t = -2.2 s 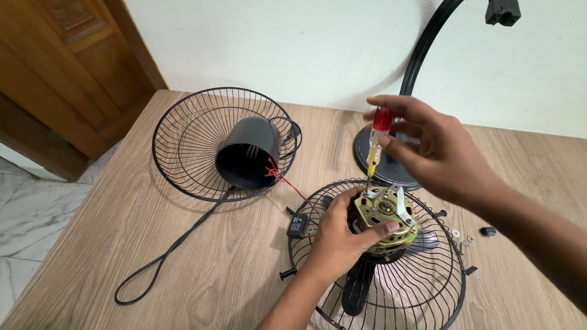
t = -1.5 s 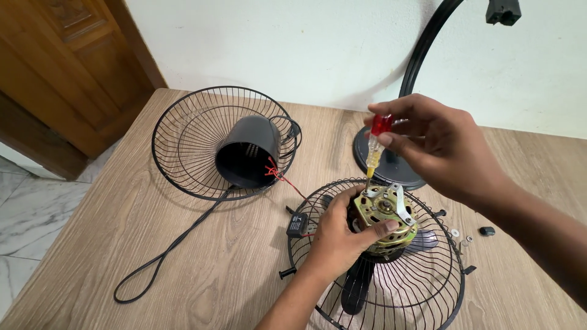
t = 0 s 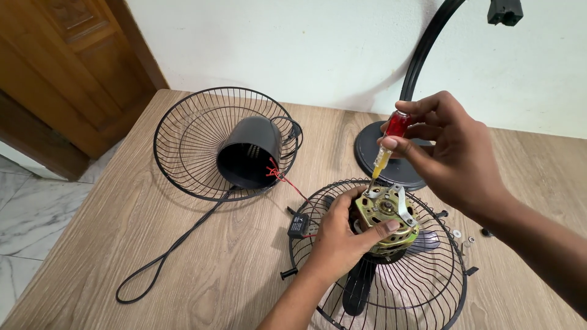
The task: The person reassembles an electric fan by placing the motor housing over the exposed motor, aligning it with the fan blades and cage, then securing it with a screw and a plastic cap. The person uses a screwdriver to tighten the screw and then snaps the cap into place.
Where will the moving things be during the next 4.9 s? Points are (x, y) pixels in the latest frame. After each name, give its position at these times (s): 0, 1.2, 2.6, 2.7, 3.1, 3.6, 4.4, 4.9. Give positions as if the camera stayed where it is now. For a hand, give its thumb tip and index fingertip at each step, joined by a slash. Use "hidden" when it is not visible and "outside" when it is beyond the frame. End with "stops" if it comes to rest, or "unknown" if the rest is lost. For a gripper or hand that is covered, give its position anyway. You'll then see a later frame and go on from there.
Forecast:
red and yellow screwdriver: (386, 148) (382, 149) (376, 147) (379, 146) (384, 142) (390, 148) (486, 177) (450, 210)
left hand: (396, 224)/(365, 192) (399, 226)/(366, 191) (398, 224)/(365, 191) (398, 224)/(365, 192) (397, 222)/(365, 189) (400, 225)/(367, 193) (377, 209)/(355, 183) (287, 188)/(295, 188)
right hand: (392, 144)/(407, 119) (380, 138)/(405, 126) (380, 145)/(383, 128) (383, 145)/(387, 124) (385, 140)/(389, 116) (380, 144)/(409, 121) (499, 181)/(488, 187) (461, 223)/(465, 219)

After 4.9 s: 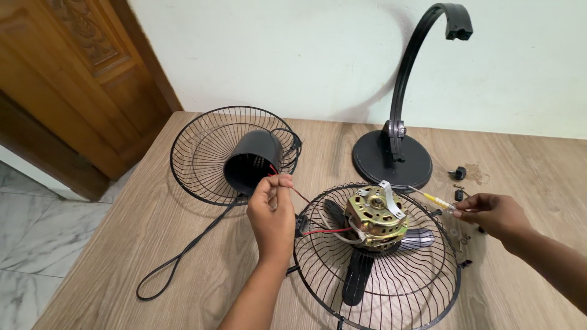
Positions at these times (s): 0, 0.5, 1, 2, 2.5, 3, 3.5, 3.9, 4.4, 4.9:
red and yellow screwdriver: (444, 204) (432, 204) (436, 206) stops
black plastic motor housing: (253, 162) (253, 162) (250, 162) (274, 146) (285, 153) (296, 150) (323, 148) (336, 146) (382, 144) (384, 155)
black box capacitor with red wires: (301, 225) (301, 225) (301, 225) (301, 225) (307, 210) (344, 191) (377, 173) hidden hidden hidden
black power cord: (186, 251) (186, 251) (186, 251) (153, 259) (175, 248) (195, 243) (213, 243) (224, 236) (263, 239) (266, 240)
left hand: (283, 185)/(290, 185) (240, 176)/(246, 167) (226, 141)/(211, 154) (249, 124)/(259, 152) (256, 135)/(276, 159) (278, 140)/(276, 162) (312, 150)/(298, 160) (330, 158)/(312, 155) (393, 173)/(349, 146) (402, 184)/(353, 160)
right hand: (455, 215)/(459, 212) (445, 211)/(446, 204) (355, 157)/(360, 156) (285, 212)/(294, 194) (303, 224)/(299, 197) (349, 176)/(363, 168) (386, 171)/(381, 168) (387, 178)/(374, 181) (401, 187)/(389, 193) (411, 171)/(393, 175)

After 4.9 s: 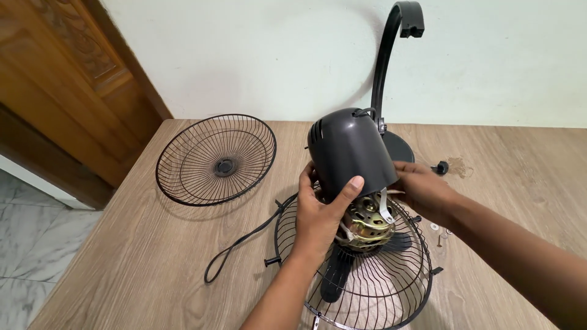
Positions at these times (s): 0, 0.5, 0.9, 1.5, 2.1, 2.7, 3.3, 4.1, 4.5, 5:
black plastic motor housing: (350, 155) (365, 168) (377, 192) (362, 200) (356, 198) (351, 198) (363, 201) (353, 205) (355, 208) (366, 213)
left hand: (358, 182)/(323, 161) (379, 203)/(324, 162) (388, 248)/(336, 174) (366, 253)/(321, 184) (359, 250)/(319, 184) (317, 210)/(325, 190) (323, 180)/(334, 188) (324, 184)/(333, 189) (328, 183)/(337, 187) (327, 180)/(333, 194)
right hand: (385, 168)/(370, 173) (386, 183)/(386, 163) (390, 244)/(388, 191) (373, 251)/(363, 192) (366, 248)/(354, 202) (364, 246)/(361, 180) (373, 245)/(361, 189) (369, 246)/(359, 189) (379, 208)/(362, 180) (350, 186)/(351, 190)

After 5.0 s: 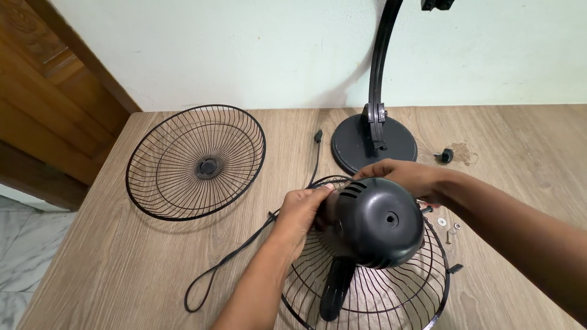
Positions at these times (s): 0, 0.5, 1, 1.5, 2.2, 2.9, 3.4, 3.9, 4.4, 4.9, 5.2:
black plastic motor housing: (374, 223) (370, 223) (376, 222) (377, 220) (268, 162) (264, 157) (270, 162) (310, 162) (302, 160) (322, 168) (312, 164)
black box capacitor with red wires: hidden hidden hidden hidden (328, 180) (330, 183) (356, 220) (353, 220) (350, 219) (355, 217) (358, 216)
black power cord: (230, 257) (230, 257) (230, 257) (230, 257) (213, 273) (202, 282) (199, 287) (212, 290) stops
left hand: (329, 186)/(335, 202) (323, 186)/(330, 193) (328, 187)/(331, 192) (388, 277)/(360, 175) (227, 175)/(252, 162) (217, 173)/(251, 159) (224, 174)/(258, 158) (273, 179)/(286, 151) (265, 176)/(277, 151) (299, 186)/(277, 143) (285, 177)/(272, 146)
right hand: (356, 193)/(355, 194) (356, 184)/(348, 188) (347, 189)/(350, 190) (349, 184)/(341, 187) (336, 175)/(337, 174) (342, 183)/(338, 171) (356, 240)/(360, 209) (354, 242)/(366, 227) (356, 249)/(349, 230) (353, 247)/(358, 227) (357, 243)/(354, 225)

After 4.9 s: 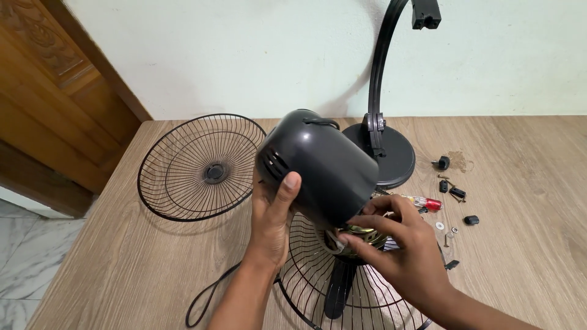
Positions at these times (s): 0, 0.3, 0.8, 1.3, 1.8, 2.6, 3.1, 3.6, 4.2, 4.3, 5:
black plastic motor housing: (317, 168) (309, 165) (306, 164) (308, 166) (354, 181) (354, 208) (358, 209) (357, 211) (355, 197) (357, 184) (366, 144)
black power cord: (224, 276) (224, 276) (224, 276) (224, 276) (232, 267) (232, 257) (232, 257) (232, 257) (232, 257) (232, 257) (218, 258)
left hand: (296, 181)/(277, 148) (284, 174)/(273, 151) (283, 173)/(271, 151) (284, 177)/(271, 154) (359, 209)/(318, 138) (362, 249)/(324, 174) (368, 254)/(326, 174) (367, 262)/(320, 177) (364, 231)/(319, 156) (358, 202)/(316, 150) (328, 134)/(332, 129)
right hand: (347, 241)/(351, 223) (351, 237)/(348, 221) (351, 230)/(371, 185) (358, 228)/(369, 192) (381, 236)/(392, 154) (369, 261)/(369, 186) (372, 258)/(372, 186) (372, 260)/(374, 183) (373, 239)/(354, 163) (374, 205)/(360, 142) (381, 127)/(361, 169)

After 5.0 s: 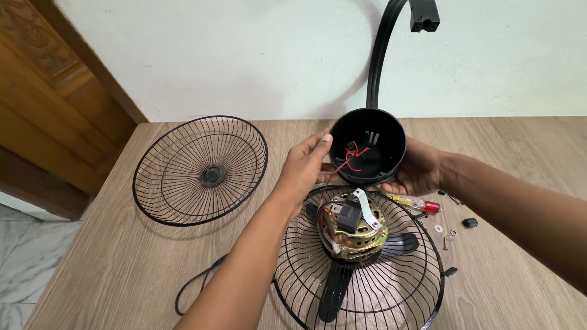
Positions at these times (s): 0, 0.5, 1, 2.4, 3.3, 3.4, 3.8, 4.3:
black plastic motor housing: (367, 147) (363, 147) (364, 150) (362, 173) (360, 215) stops
black power cord: (216, 264) (218, 263) (218, 263) (229, 256) (231, 248) stops
left hand: (328, 137)/(332, 131) (326, 140)/(329, 137) (352, 163)/(351, 148) (308, 205)/(322, 191) (339, 194)/(345, 180) (336, 192)/(343, 179) (332, 188)/(345, 181) (328, 185)/(340, 186)
right hand: (382, 129)/(362, 171) (386, 121)/(357, 159) (387, 120)/(357, 159) (401, 177)/(369, 118) (383, 258)/(373, 174) (382, 257)/(372, 172) (379, 250)/(370, 173) (366, 257)/(368, 179)

